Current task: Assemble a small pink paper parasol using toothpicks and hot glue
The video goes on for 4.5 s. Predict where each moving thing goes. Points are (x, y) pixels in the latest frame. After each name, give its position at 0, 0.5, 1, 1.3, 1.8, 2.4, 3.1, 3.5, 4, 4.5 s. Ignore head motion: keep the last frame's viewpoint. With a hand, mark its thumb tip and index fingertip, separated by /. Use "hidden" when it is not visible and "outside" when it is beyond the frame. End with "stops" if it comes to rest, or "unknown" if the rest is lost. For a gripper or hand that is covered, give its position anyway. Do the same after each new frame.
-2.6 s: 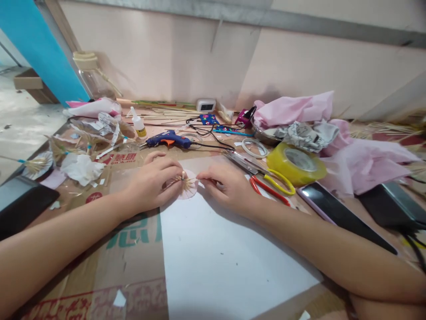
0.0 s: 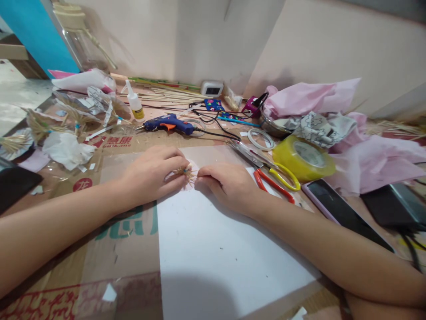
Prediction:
short wooden toothpick piece: hidden hidden hidden hidden hidden (195, 176) (205, 172) (198, 172) (203, 172) (216, 161)
left hand: (186, 177)/(185, 174) (186, 177)/(185, 174) (184, 177)/(188, 171) (184, 176)/(185, 174) (186, 176)/(185, 173) (186, 176)/(185, 173) (184, 176)/(193, 153) (188, 176)/(194, 153) (187, 176)/(191, 161) (181, 169)/(185, 166)
right hand: (201, 179)/(197, 186) (200, 179)/(197, 186) (201, 178)/(196, 184) (200, 179)/(196, 185) (199, 179)/(196, 185) (203, 176)/(198, 182) (212, 165)/(203, 165) (189, 174)/(185, 168) (192, 168)/(190, 172) (236, 129)/(237, 140)

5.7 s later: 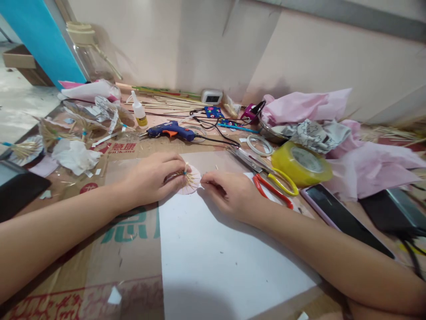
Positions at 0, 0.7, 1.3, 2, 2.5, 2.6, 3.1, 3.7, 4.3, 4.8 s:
thin wooden toothpick: (200, 184) (199, 183) (197, 185) (196, 185) (196, 185) (196, 185) (204, 178) (214, 162) (208, 164) (204, 167)
left hand: (186, 176)/(185, 176) (186, 179)/(187, 176) (187, 181)/(187, 178) (188, 179)/(186, 178) (187, 178)/(185, 179) (187, 179)/(185, 179) (187, 179)/(193, 169) (170, 150)/(158, 162) (186, 172)/(189, 167) (186, 172)/(186, 174)
right hand: (206, 184)/(202, 189) (206, 185)/(201, 189) (203, 185)/(199, 188) (203, 185)/(199, 188) (203, 186)/(199, 189) (204, 185)/(200, 188) (215, 171)/(205, 168) (219, 157)/(214, 159) (215, 156)/(209, 156) (211, 164)/(206, 167)

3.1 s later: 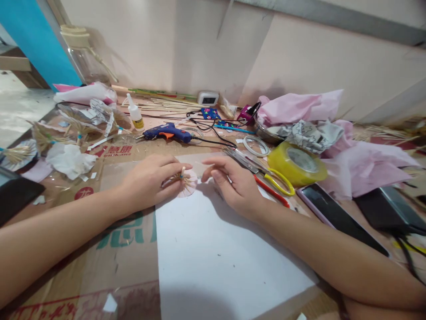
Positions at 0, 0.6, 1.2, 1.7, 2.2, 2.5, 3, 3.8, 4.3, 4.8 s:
small pink paper parasol: (186, 181) (182, 181) (185, 182) (186, 180) (185, 178) (179, 169) (183, 179) (186, 179) stops
thin wooden toothpick: (200, 180) (211, 164) (205, 166) (201, 168) (196, 177) (218, 166) (200, 178) (193, 184) stops
left hand: (184, 181)/(190, 171) (166, 153)/(154, 165) (183, 175)/(186, 169) (182, 174)/(182, 176) (182, 172)/(181, 174) (174, 161)/(174, 164) (179, 171)/(180, 173) (181, 175)/(180, 175) (181, 181)/(182, 176) (180, 182)/(183, 177)
right hand: (212, 173)/(202, 171) (215, 160)/(210, 161) (212, 158)/(205, 159) (207, 166)/(202, 169) (205, 178)/(200, 180) (220, 163)/(217, 165) (207, 179)/(202, 182) (198, 187)/(194, 191) (199, 186)/(196, 192) (198, 184)/(192, 187)

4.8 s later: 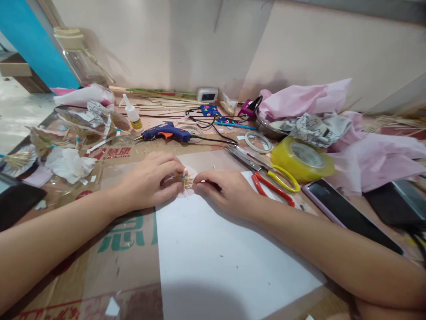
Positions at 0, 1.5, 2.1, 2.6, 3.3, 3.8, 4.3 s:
thin wooden toothpick: (192, 184) (189, 184) (195, 184) (201, 173) (204, 174) stops
clear pen with red ink: hidden hidden hidden hidden hidden (263, 134) (292, 175)
right hand: (198, 184)/(193, 187) (195, 190)/(193, 194) (205, 186)/(199, 190) (206, 171)/(208, 173) (242, 148)/(235, 144) (244, 135)/(261, 154) (272, 151)/(233, 168)

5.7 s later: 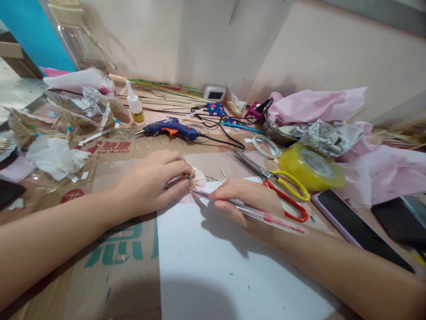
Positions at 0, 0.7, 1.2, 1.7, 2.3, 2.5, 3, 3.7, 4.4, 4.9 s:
clear pen with red ink: (253, 212) (251, 213) (260, 217) (252, 213) (250, 212) (250, 212) (248, 211) hidden hidden (219, 156)
right hand: (213, 203)/(214, 209) (210, 204)/(210, 208) (224, 202)/(207, 207) (211, 199)/(206, 205) (207, 198)/(204, 206) (208, 198)/(204, 206) (208, 199)/(203, 205) (303, 218)/(261, 187) (239, 162)/(221, 138) unknown

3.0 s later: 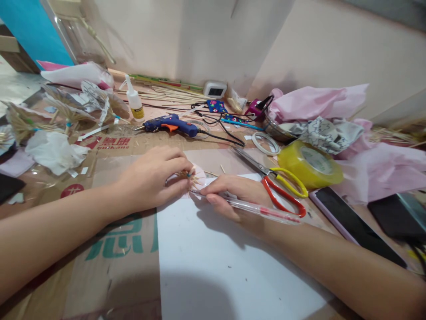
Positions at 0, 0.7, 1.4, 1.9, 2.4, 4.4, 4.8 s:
clear pen with red ink: (247, 206) hidden hidden (219, 152) stops
blue hot glue gun: (170, 124) (170, 124) (170, 124) (170, 124) (170, 124) (239, 166) (233, 168)
right hand: (207, 194)/(203, 200) (301, 209)/(260, 181) (239, 157)/(221, 134) unknown

